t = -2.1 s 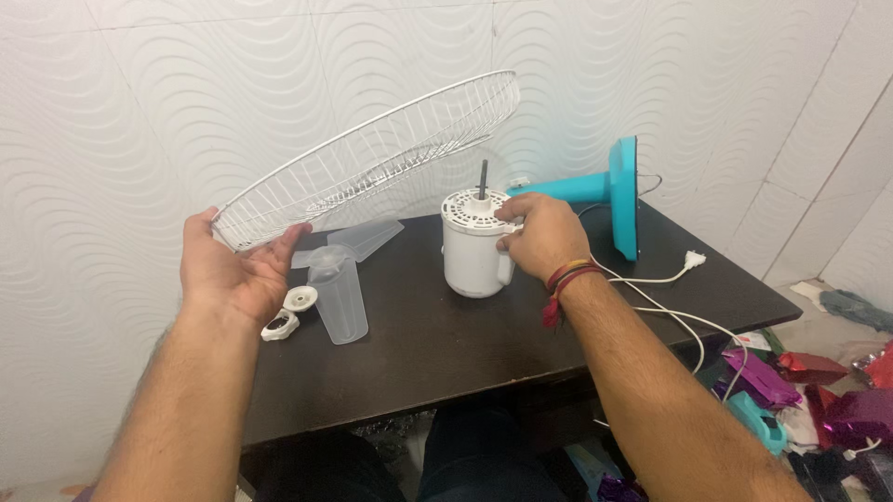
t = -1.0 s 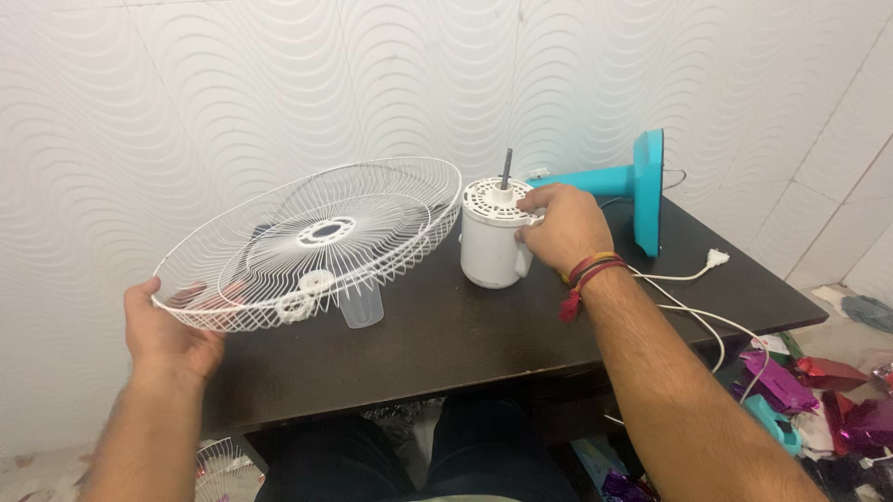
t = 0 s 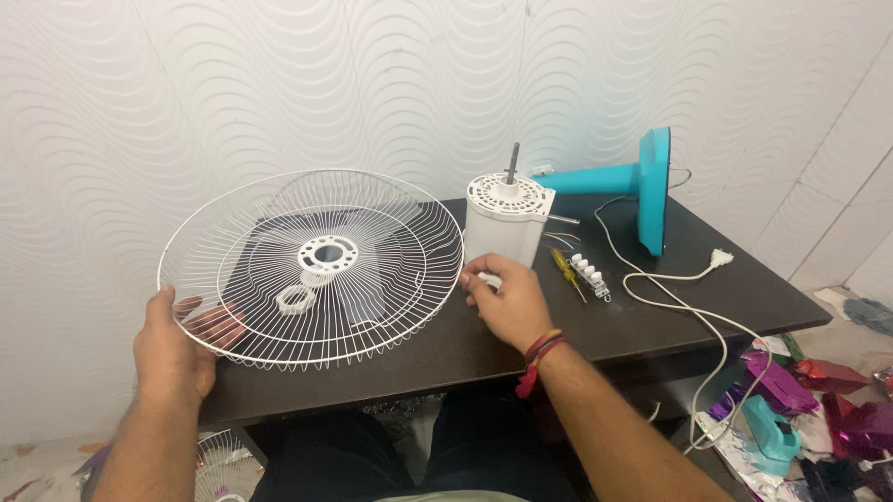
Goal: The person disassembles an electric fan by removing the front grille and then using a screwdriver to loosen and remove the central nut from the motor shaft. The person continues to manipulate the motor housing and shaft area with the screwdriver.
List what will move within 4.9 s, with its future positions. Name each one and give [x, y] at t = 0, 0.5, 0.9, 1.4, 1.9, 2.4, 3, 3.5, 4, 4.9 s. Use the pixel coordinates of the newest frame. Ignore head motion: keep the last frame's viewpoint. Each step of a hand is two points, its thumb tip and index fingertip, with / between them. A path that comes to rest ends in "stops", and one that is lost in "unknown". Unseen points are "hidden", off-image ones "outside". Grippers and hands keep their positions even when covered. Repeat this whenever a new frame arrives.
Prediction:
white fan motor: [505, 227] [505, 227] [505, 227] [505, 227] [505, 227] [505, 227] [509, 234] [521, 214] [503, 247] [509, 246]
white plastic lock nut ring: [488, 280] [470, 306] [468, 313] [475, 309] [476, 312] [480, 315] [480, 315] [480, 315] [480, 315] hidden
left hand: [163, 291]/[202, 299] [227, 301]/[201, 305] [225, 310]/[181, 305] [236, 291]/[233, 274] [389, 281]/[395, 274] [417, 300]/[419, 292] [433, 299]/[433, 289] [436, 301]/[436, 294] [497, 304]/[486, 248] [482, 321]/[512, 281]
right hand: [462, 277]/[461, 276] [454, 312]/[455, 309] [442, 331]/[457, 305] [459, 313]/[464, 291] [461, 326]/[467, 294] [524, 224]/[580, 187] [551, 234]/[535, 247] [550, 239]/[542, 251] [540, 270]/[524, 267] [554, 283]/[554, 264]

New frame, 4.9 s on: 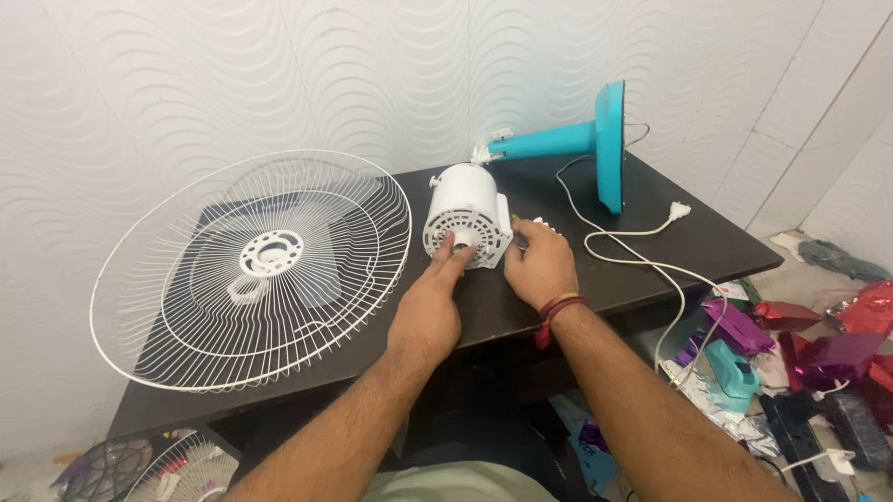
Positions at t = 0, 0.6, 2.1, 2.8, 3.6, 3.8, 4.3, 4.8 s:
yellow-handled screwdriver: [516, 223] hidden [552, 232] [543, 241] [566, 227] [556, 239] [537, 242] [535, 257]
left hand: [441, 295]/[469, 251] [437, 282]/[459, 230] [470, 293]/[496, 255] [464, 293]/[495, 256] [468, 297]/[493, 251] [470, 294]/[494, 248] [465, 293]/[472, 233] [466, 297]/[495, 247]
right hand: [515, 248]/[514, 229] [478, 251]/[487, 198] [564, 234]/[550, 224] [559, 244]/[556, 231] [542, 240]/[571, 209] [523, 240]/[541, 236] [545, 223]/[528, 233] [530, 247]/[533, 250]

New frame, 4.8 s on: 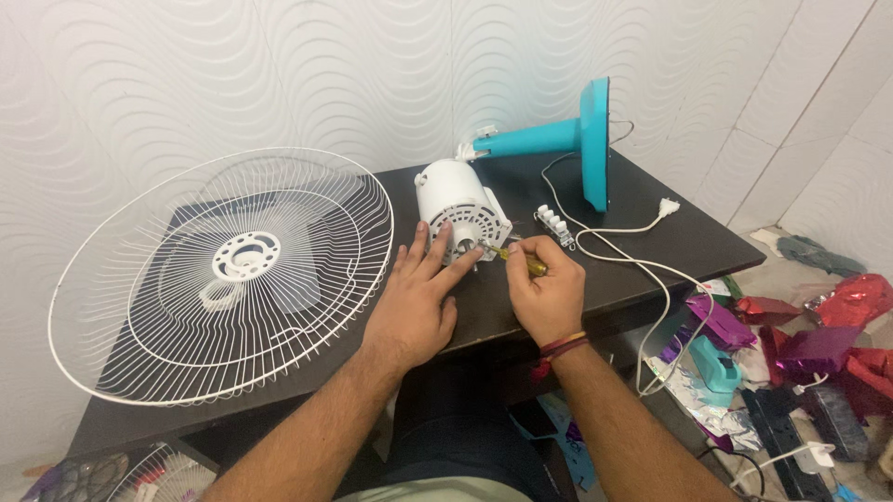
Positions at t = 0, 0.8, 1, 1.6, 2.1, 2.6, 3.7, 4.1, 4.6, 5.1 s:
yellow-handled screwdriver: [518, 258] [516, 263] [515, 262] [503, 252] [500, 266] [498, 264] [483, 255] [492, 267] [487, 257] [476, 247]
left hand: [449, 300]/[477, 249] [453, 300]/[486, 254] [454, 301]/[486, 256] [477, 268]/[476, 249] [477, 261]/[417, 203] [476, 257]/[419, 207] [474, 260]/[422, 200] [474, 260]/[424, 204] [473, 258]/[419, 207] [467, 260]/[418, 205]
right hand: [513, 247]/[516, 251] [512, 251]/[514, 256] [512, 251]/[514, 254] [509, 240]/[500, 269] [507, 259]/[488, 271] [505, 258]/[485, 263] [486, 254]/[484, 266] [490, 253]/[481, 262] [487, 251]/[482, 255] [483, 247]/[480, 253]

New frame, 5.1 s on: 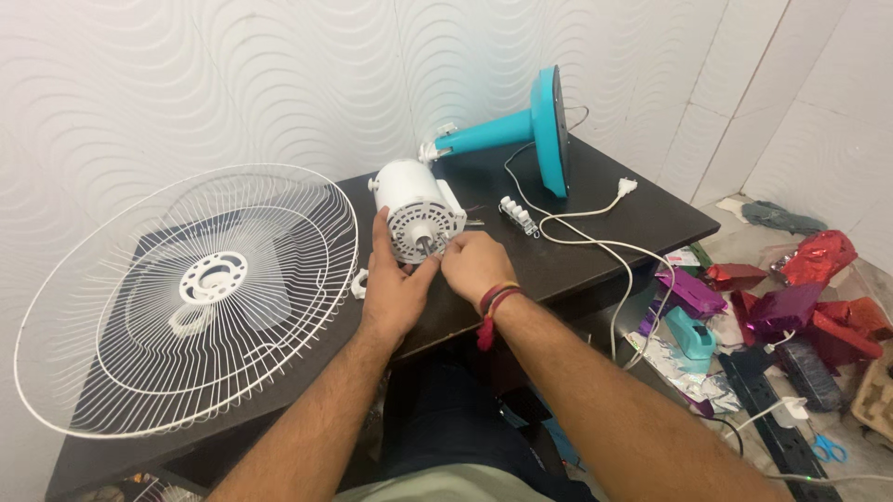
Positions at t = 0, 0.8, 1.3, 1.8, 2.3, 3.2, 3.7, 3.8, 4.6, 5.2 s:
yellow-handled screwdriver: [445, 245] [462, 267] [465, 276] [478, 260] [468, 266] [453, 252] [456, 258] [459, 261] [446, 250] [452, 248]
right hand: [452, 245]/[450, 251] [441, 243]/[439, 249] [445, 248]/[442, 254] [469, 249]/[456, 257] [469, 256]/[459, 261] [456, 259]/[455, 267] [458, 257]/[453, 271] [459, 255]/[452, 268] [442, 254]/[443, 268] [450, 249]/[450, 257]

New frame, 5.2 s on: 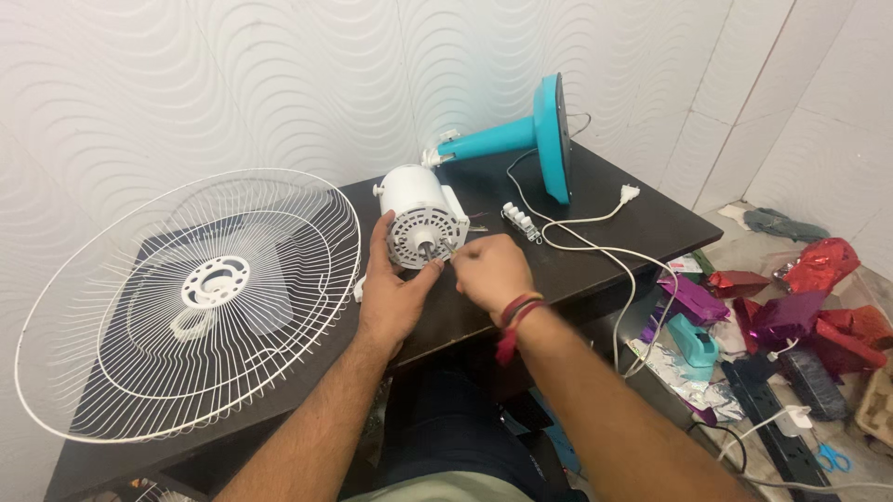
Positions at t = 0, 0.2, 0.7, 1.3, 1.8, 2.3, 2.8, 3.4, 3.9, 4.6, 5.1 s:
yellow-handled screwdriver: [453, 254] [462, 259] [465, 267] [459, 257] [454, 254] [470, 274] [468, 276] [465, 288] [502, 226] hidden hidden
right hand: [452, 255]/[451, 263] [464, 270]/[464, 261] [463, 259]/[451, 267] [464, 249]/[456, 269] [448, 262]/[457, 266] [454, 253]/[453, 258] [450, 254]/[449, 261] [445, 261]/[448, 258] [502, 232]/[505, 221] [460, 244]/[470, 243] [442, 245]/[449, 244]

